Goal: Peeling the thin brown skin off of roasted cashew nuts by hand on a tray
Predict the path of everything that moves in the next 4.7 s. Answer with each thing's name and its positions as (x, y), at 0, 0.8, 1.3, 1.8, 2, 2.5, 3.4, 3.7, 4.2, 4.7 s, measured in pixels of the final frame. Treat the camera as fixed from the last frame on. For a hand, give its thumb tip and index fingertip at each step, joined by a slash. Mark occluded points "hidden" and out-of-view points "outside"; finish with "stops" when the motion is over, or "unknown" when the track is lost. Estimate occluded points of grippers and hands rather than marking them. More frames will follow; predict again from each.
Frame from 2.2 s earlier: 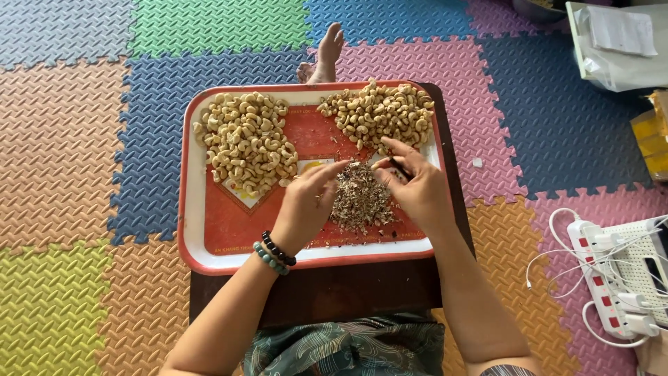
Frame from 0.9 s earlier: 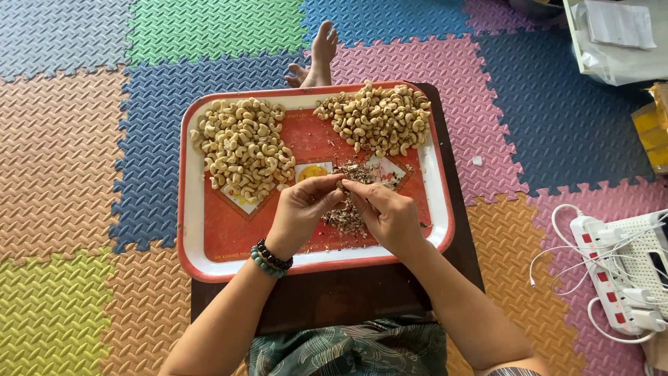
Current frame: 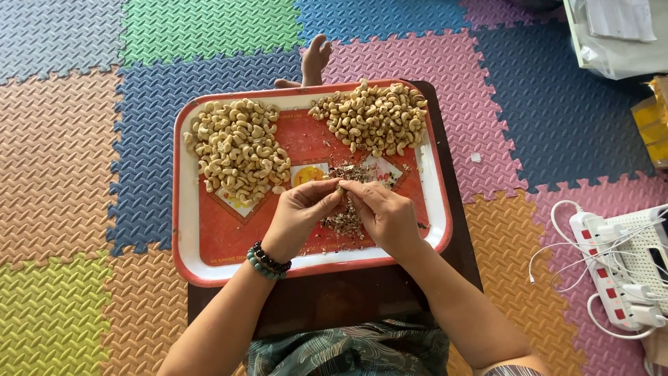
small black-handled peeling knife: (372, 203) (373, 205) (374, 206) (372, 206) (373, 209) (369, 209) (420, 228) (372, 208) (375, 204) (372, 211)

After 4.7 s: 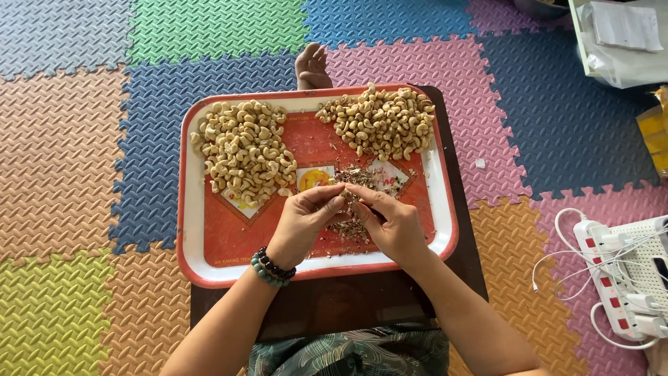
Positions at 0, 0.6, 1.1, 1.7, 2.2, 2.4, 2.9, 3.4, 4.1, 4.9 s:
small black-handled peeling knife: (377, 213) (379, 211) (401, 220) (430, 230) (380, 208) (380, 209) (378, 210) (380, 209) (379, 209) (473, 199)
left hand: (339, 198)/(344, 185) (336, 193)/(345, 184) (340, 197)/(346, 188) (341, 200)/(346, 190) (344, 201)/(347, 189) (342, 199)/(348, 188) (334, 196)/(347, 187) (334, 196)/(350, 188) (333, 197)/(349, 188) (312, 181)/(312, 160)
right hand: (350, 203)/(344, 183) (353, 200)/(346, 181) (357, 196)/(349, 184) (360, 192)/(349, 182) (359, 194)/(350, 184) (356, 196)/(347, 187) (349, 200)/(343, 187) (355, 201)/(349, 186) (351, 200)/(345, 186) (413, 161)/(412, 125)

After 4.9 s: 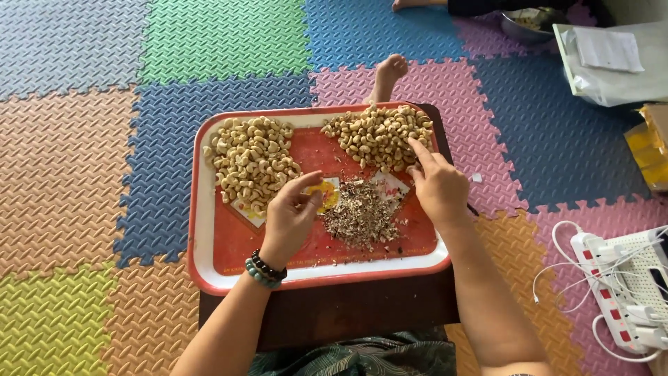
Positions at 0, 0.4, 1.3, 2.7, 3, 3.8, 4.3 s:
small black-handled peeling knife: (472, 210) (378, 208) (379, 202) (378, 218) (430, 228) (433, 223) (377, 213)
cashew nut: hidden (354, 209) (336, 195) (346, 201) stops
left hand: (318, 192)/(318, 172) (353, 215)/(354, 198) (340, 203)/(335, 181) (343, 215)/(345, 196) (341, 212)/(345, 199) (344, 206)/(350, 199) (338, 201)/(344, 192)
right hand: (413, 174)/(412, 140) (355, 212)/(365, 170) (362, 197)/(364, 169) (356, 211)/(348, 196) (357, 211)/(344, 198) (359, 203)/(350, 196) (358, 206)/(348, 195)

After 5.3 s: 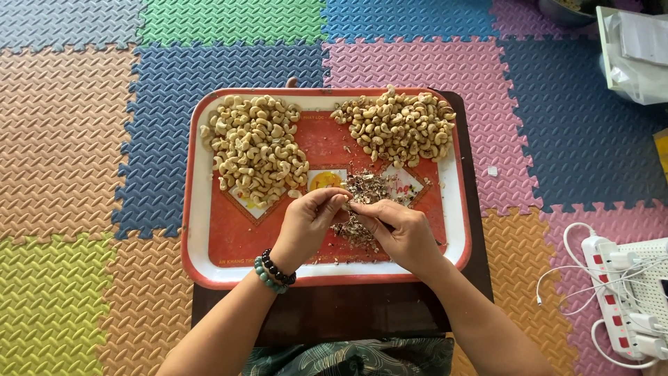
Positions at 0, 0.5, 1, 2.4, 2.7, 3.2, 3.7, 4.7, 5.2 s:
small black-handled peeling knife: (384, 225) (387, 224) (439, 246) (389, 224) (388, 225) (390, 220) (390, 223) (385, 224) (391, 221)
left hand: (337, 197)/(347, 194) (336, 196)/(346, 193) (340, 198)/(348, 194) (339, 199)/(348, 191) (342, 201)/(353, 196) (353, 211)/(356, 191) (353, 216)/(355, 194) (356, 216)/(354, 195) (341, 197)/(347, 192)
right hand: (360, 216)/(352, 210) (361, 216)/(352, 209) (362, 213)/(353, 206) (361, 215)/(354, 203) (362, 213)/(355, 205) (364, 212)/(359, 195) stops

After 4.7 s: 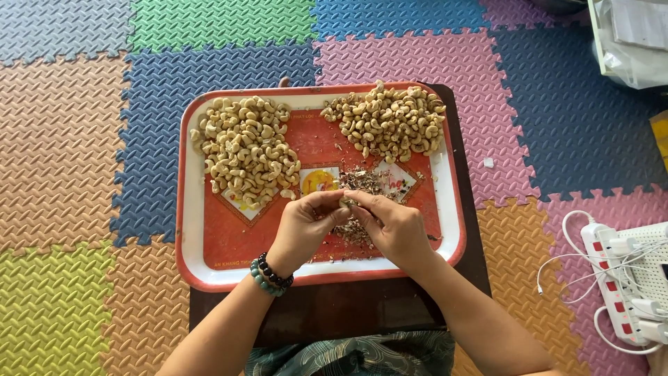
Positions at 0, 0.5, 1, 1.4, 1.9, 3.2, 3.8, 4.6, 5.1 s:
small black-handled peeling knife: (377, 219) (382, 217) (382, 218) (381, 219) (432, 237) (383, 218) stops
left hand: (349, 212)/(346, 192) (332, 194)/(339, 189) (339, 202)/(339, 185) (341, 207)/(343, 188) (345, 210)/(345, 194) (336, 201)/(340, 181) (343, 207)/(346, 192) (336, 202)/(343, 184) (337, 202)/(345, 189)

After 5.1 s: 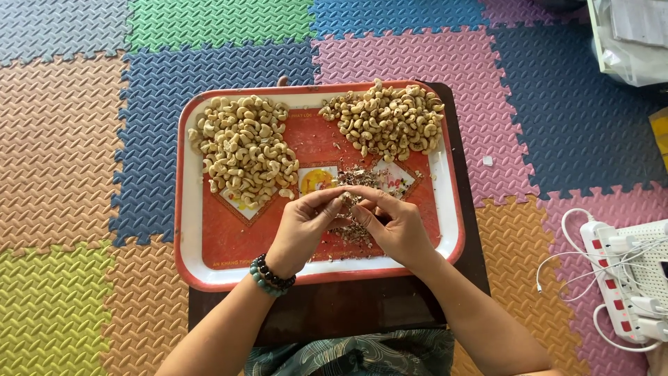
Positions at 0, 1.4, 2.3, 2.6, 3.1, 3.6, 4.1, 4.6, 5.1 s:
left hand: (336, 201)/(344, 188) (345, 201)/(346, 189) (348, 209)/(345, 194) (350, 212)/(346, 197) (351, 212)/(347, 196) (346, 210)/(343, 196) (348, 209)/(344, 194) (350, 212)/(345, 199) (350, 213)/(347, 201)
right hand: (352, 209)/(347, 189) (362, 202)/(357, 179) (354, 207)/(346, 190) (359, 205)/(348, 194) (358, 202)/(348, 193) (355, 205)/(347, 195) (353, 208)/(347, 192) stops

